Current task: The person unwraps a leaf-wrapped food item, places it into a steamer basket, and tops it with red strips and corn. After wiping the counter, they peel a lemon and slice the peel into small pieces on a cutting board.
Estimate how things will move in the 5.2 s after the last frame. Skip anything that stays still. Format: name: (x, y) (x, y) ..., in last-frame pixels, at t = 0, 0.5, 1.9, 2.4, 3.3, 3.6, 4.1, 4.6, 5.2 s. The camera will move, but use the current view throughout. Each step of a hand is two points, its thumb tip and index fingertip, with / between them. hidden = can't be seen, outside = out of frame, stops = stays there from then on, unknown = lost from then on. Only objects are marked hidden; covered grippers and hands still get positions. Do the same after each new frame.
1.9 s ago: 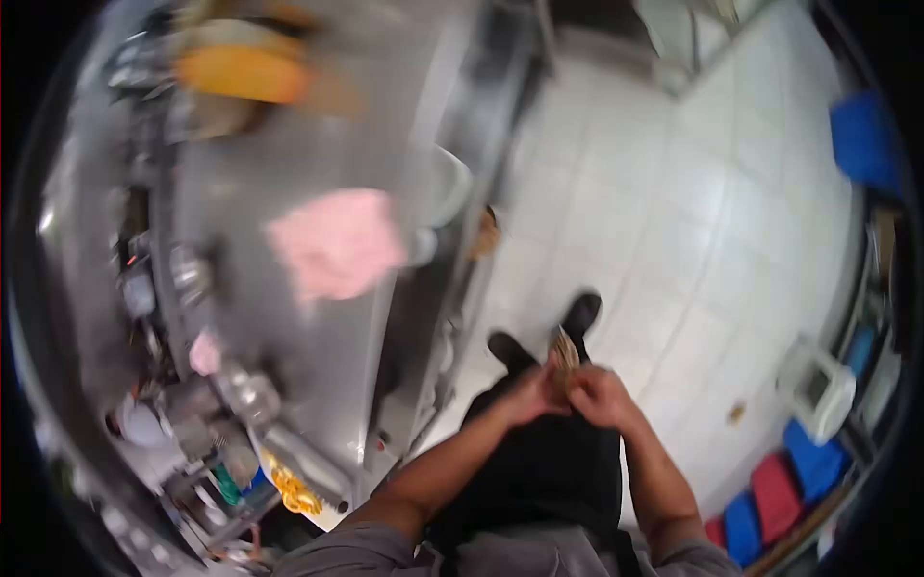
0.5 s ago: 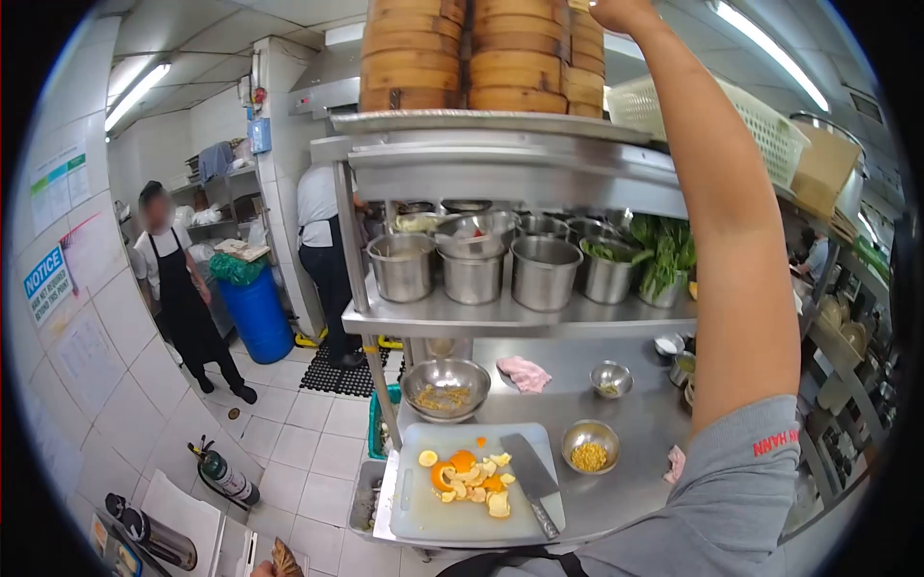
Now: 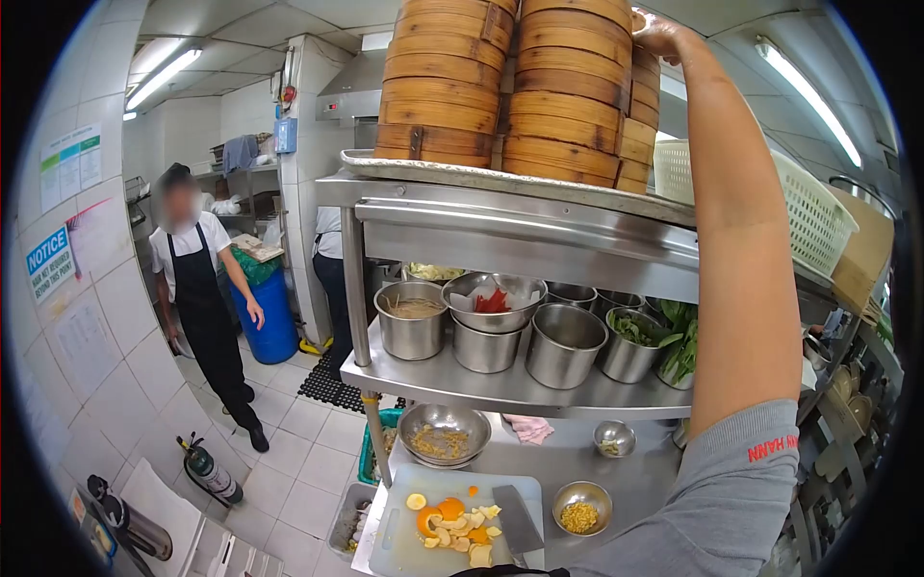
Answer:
portion of brown marinated meat: hidden hidden (584, 575) (582, 569) (598, 568) (606, 568) outside outside (526, 570)
translucent food wrapper: hidden hidden (583, 575) (582, 568) (597, 568) (604, 568) outside outside (524, 569)
small white dish: hidden hidden hidden hidden hidden (644, 568) (628, 527) stops
steel cleaver: (517, 525) (517, 525) (517, 525) (517, 525) (517, 525) (517, 525) (517, 525) (517, 525) (543, 524)

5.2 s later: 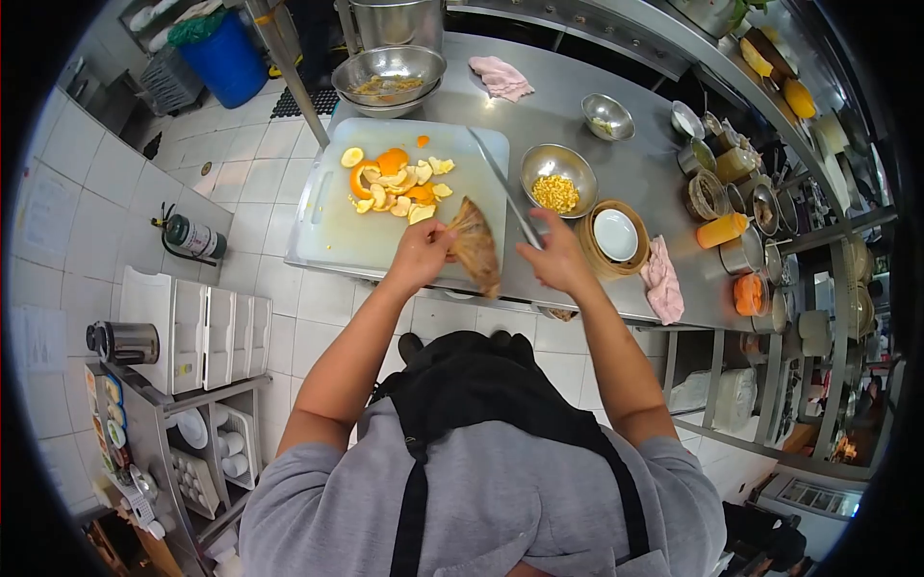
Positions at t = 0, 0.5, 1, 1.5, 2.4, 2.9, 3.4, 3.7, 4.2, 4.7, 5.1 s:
portion of brown marinated meat: (475, 248) (495, 237) (488, 243) (485, 233) (444, 242) (442, 253) (522, 262) (615, 250) (613, 236) stops
translucent food wrapper: (472, 245) (492, 236) (483, 240) (479, 230) (437, 238) (438, 250) (527, 254) (629, 246) (631, 231) stops
steel cleaver: (502, 185) (489, 260) (483, 267) (486, 269) (488, 169) (492, 178) stops
left hand: (455, 235)/(450, 239) (451, 253)/(444, 252) (445, 261)/(442, 260) (429, 280)/(427, 282) (387, 257)/(386, 253) (438, 283)/(412, 257) (499, 267)/(501, 248) (613, 229)/(604, 236) (606, 220)/(600, 214) stops
right hand: (521, 247)/(534, 218) (529, 317)/(538, 308) (524, 318)/(539, 316) (528, 318)/(541, 313) (494, 234)/(484, 190) (464, 246)/(452, 224) (554, 288)/(556, 239) (639, 265)/(639, 253) (650, 243)/(648, 229) (655, 232)/(655, 233) (643, 234)/(644, 234)

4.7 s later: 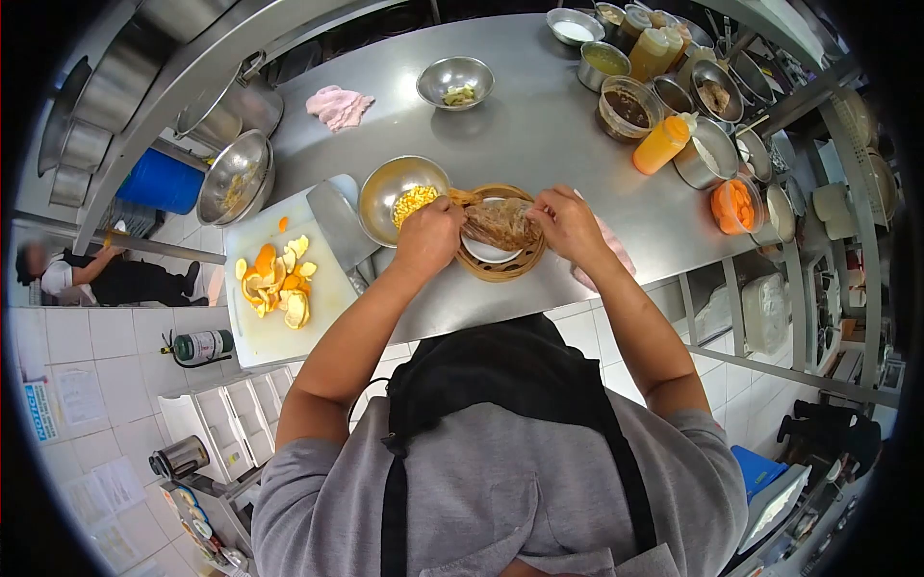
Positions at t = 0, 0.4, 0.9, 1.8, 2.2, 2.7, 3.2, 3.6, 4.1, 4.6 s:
translucent food wrapper: (502, 222) (493, 224) (496, 221) (465, 197) (352, 220) (157, 320) (152, 303) hidden hidden hidden
left hand: (460, 221)/(454, 221) (458, 226)/(451, 224) (457, 220)/(449, 224) (461, 199)/(458, 186) (323, 231)/(320, 222) (143, 332)/(143, 324) (145, 302)/(145, 301) (218, 271)/(215, 264) (425, 247)/(423, 235) (462, 230)/(457, 228)
right hand: (533, 212)/(535, 211) (519, 220)/(521, 218) (524, 206)/(529, 201) (497, 183)/(492, 170) (527, 195)/(520, 188) (533, 213)/(527, 205) (511, 226)/(508, 217) (513, 238)/(518, 229) (532, 229)/(539, 212) (522, 216)/(520, 206)

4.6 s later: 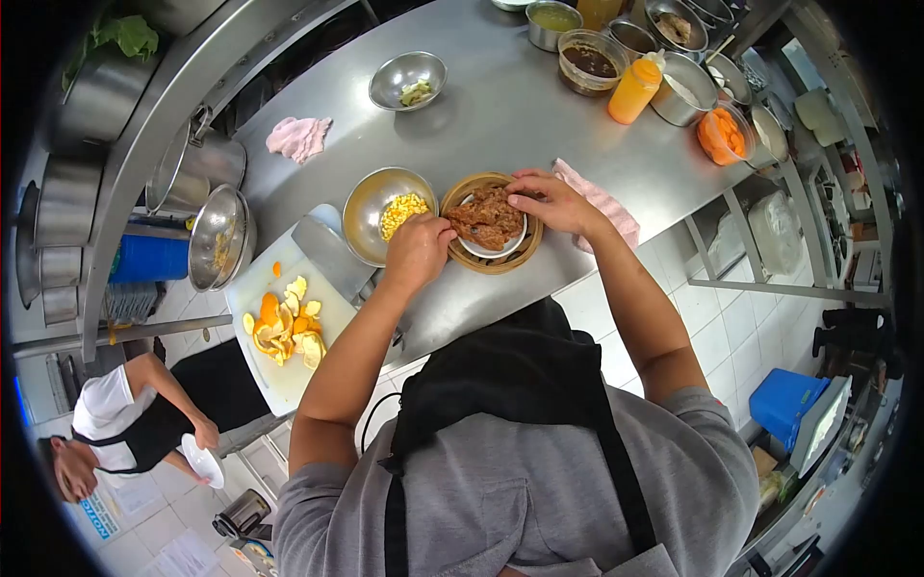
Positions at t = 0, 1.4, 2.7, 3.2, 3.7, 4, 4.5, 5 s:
bamboo steamer basket: (491, 224) (479, 235) (437, 278) stops
steel bowl of red strips: hidden hidden hidden hidden (265, 289) (364, 278) (378, 279) (72, 345)
pinch of orange-red strips: hidden hidden hidden hidden hidden hidden (343, 240) (466, 220)
left hand: (452, 232)/(447, 231) (190, 307)/(189, 289) unknown
right hand: (510, 202)/(505, 192) (506, 181)/(507, 187) (522, 176)/(518, 166) (541, 182)/(537, 171) (406, 264)/(405, 247) (393, 269)/(398, 258) (394, 247)/(392, 237) (487, 223)/(491, 211)

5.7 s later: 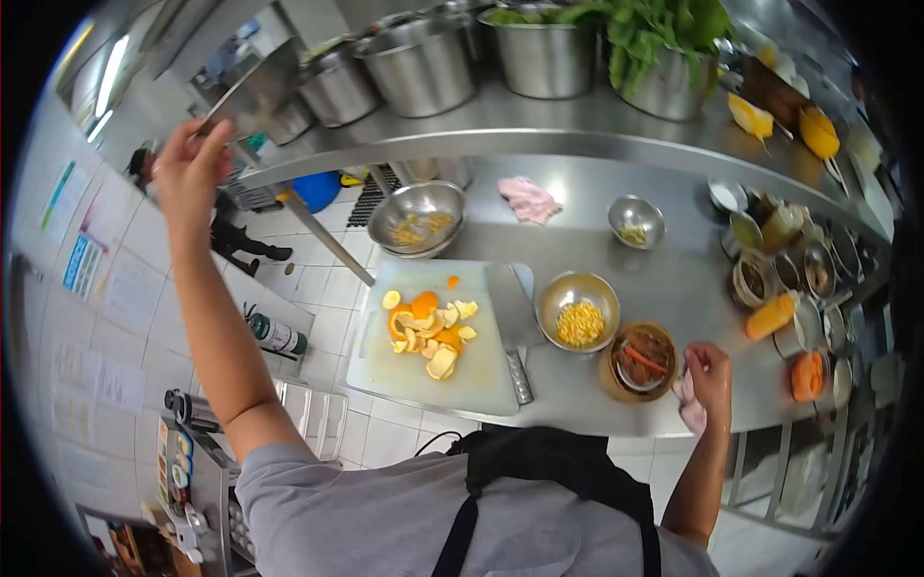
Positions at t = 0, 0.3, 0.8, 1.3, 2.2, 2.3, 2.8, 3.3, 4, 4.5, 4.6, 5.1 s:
portion of brown marinated meat: (642, 359) (642, 359) (642, 359) (642, 359) (642, 359) (642, 359) (642, 359) (642, 359) (686, 270) (685, 226) (685, 218) (682, 185)
bamboo steamer basket: (640, 364) (640, 364) (640, 364) (640, 364) (640, 364) (640, 364) (640, 364) (640, 364) (686, 276) (681, 212) (682, 199) (682, 199)
small white dish: (637, 375) (637, 375) (637, 375) (637, 375) (637, 375) (637, 375) (637, 375) (637, 375) (684, 281) hidden hidden hidden
steel bowl of red strips: (253, 89) (251, 68) (258, 77) hidden hidden hidden hidden hidden hidden hidden hidden hidden
pinch of orange-red strips: (644, 359) (644, 359) (644, 359) (644, 359) (644, 359) (644, 359) (644, 359) (644, 359) (689, 269) hidden hidden hidden
steel pot of yellow bits: (339, 85) (339, 85) (327, 101) (552, 306) (614, 340) (599, 333) (437, 200) (303, 93) (341, 92) stops
pinch of yellow bits: hidden hidden hidden hidden hidden (644, 322) (646, 354) (648, 351) (687, 261) hidden hidden hidden
pink cloth: (690, 404) (690, 404) (690, 404) (690, 404) (690, 404) (690, 404) (690, 404) (690, 404) (690, 404) (690, 404) (690, 404) (747, 423)
left hand: (222, 125)/(218, 119) (246, 82)/(239, 84) (317, 125)/(296, 118) (488, 331)/(497, 325) (576, 365)/(576, 353) (562, 364)/(559, 349) (384, 249)/(376, 229) (255, 139)/(250, 129) (300, 191)/(260, 159) (290, 429)/(259, 411) (313, 420)/(281, 400) (543, 419)/(549, 405)
right hand: (689, 351)/(689, 350) (680, 355)/(680, 354) (683, 355)/(682, 355) (642, 344)/(646, 332) (625, 346)/(627, 341) (650, 341)/(650, 333) (662, 348)/(659, 347) (682, 362)/(686, 357) (692, 293)/(701, 298) (696, 220)/(704, 232) (697, 250)/(708, 248) (680, 387)/(689, 377)

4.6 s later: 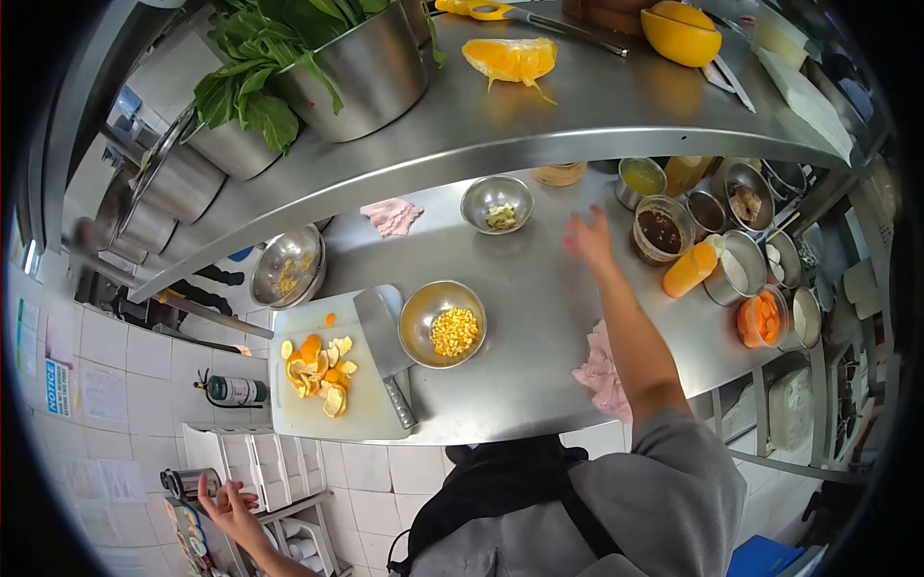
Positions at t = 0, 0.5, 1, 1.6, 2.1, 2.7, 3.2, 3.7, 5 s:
portion of brown marinated meat: (558, 183) (554, 144) stops
pink cloth: (603, 374) (601, 390) (426, 481) (482, 405) (683, 478) (704, 407) (670, 364) (678, 354) (622, 371)
large white bowl: hidden hidden hidden hidden hidden hidden (696, 375) hidden (695, 466)
left hand: (225, 482)/(203, 470) (409, 449)/(414, 434) (454, 458)/(479, 457) (485, 412)/(482, 396) (671, 476)/(687, 461) (561, 418)/(557, 392) (657, 367)/(669, 340) (661, 371)/(674, 339) (620, 398)/(629, 369)
right hand: (575, 219)/(593, 210) (580, 378)/(589, 366) (448, 497)/(449, 480) (582, 527)/(590, 514) (689, 478)/(696, 456) (657, 429)/(657, 417) (675, 492)/(676, 488) (681, 352)/(683, 337) (691, 499)/(695, 495)

